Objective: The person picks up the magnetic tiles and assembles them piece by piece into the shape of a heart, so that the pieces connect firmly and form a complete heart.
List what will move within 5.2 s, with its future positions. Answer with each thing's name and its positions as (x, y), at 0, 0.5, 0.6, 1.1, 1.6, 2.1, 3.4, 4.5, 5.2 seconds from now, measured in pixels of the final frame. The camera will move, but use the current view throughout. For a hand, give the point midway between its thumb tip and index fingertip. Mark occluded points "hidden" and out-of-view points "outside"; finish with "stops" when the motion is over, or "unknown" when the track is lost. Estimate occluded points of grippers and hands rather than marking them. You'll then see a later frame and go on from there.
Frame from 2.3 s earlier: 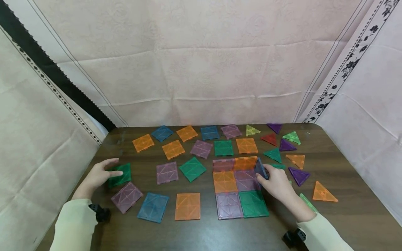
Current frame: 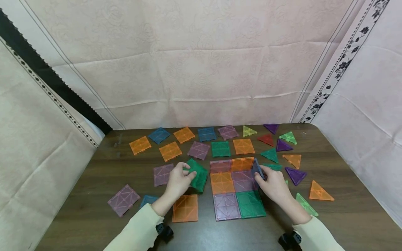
green square magnetic tile: (197, 175) (205, 177) (205, 177) (210, 175) stops
left hand: (192, 170) (201, 169) (203, 168) (211, 169) (212, 174) (210, 173) (156, 136) (138, 144) (137, 146)

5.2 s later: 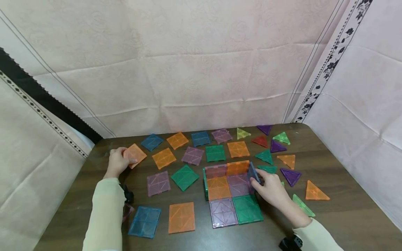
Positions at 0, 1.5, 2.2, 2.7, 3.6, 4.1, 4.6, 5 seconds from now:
orange square magnetic tile: (135, 155) (206, 206) (236, 222) (257, 206) (264, 198) stops
left hand: (129, 154) (205, 203) (232, 214) (209, 169) unknown
right hand: (250, 174) (239, 186) (236, 220) (259, 204) (261, 200) (259, 186) (255, 176) (255, 176)

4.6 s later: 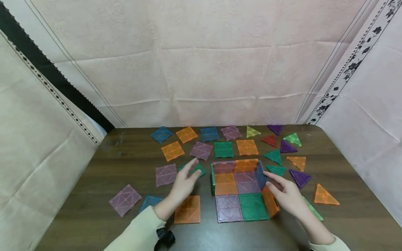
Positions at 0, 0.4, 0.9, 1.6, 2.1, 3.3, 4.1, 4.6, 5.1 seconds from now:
purple square magnetic tile: (126, 200) (126, 200) (126, 200) (126, 198) (128, 200) (197, 200) (213, 203) stops
left hand: (197, 163) (158, 168) (124, 194) (121, 199) (122, 195) (189, 196) (211, 202) (216, 198) (212, 200)

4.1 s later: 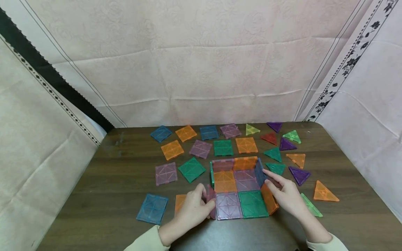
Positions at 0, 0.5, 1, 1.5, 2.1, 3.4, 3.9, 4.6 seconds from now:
purple square magnetic tile: (210, 201) (213, 200) (212, 201) (202, 202) (209, 203) (218, 204) (214, 200) (214, 200)
left hand: (210, 200) (216, 196) (211, 198) (197, 198) (202, 199) (212, 200) stops
right hand: (262, 174) (262, 175) (262, 174) (262, 174) (260, 171) (218, 208) (210, 205) (227, 192)

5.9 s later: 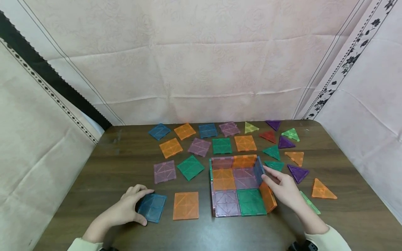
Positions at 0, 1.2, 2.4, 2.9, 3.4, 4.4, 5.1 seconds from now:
blue square magnetic tile: (152, 208) (193, 216) (228, 213) stops
left hand: (151, 206) (190, 214) (215, 193) (217, 192) (213, 193) (162, 168) (162, 170)
right hand: (261, 170) (254, 168) (230, 216) (233, 218) (231, 202) (260, 165) (260, 165)

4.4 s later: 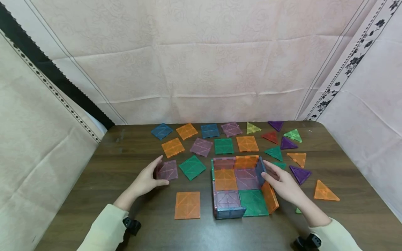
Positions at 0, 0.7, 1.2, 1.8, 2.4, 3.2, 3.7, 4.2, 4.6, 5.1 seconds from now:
purple square magnetic tile: (167, 171) (167, 171) (188, 172) (235, 213) (246, 220) (257, 217) (258, 213) stops
left hand: (164, 168) (164, 170) (185, 173) (232, 211) (242, 217) (218, 186) (219, 187) (206, 168) (171, 138) (154, 130)
right hand: (262, 166) (262, 166) (263, 163) (240, 189) (245, 205) (256, 214) (253, 210) (255, 193) (259, 181) (260, 180)

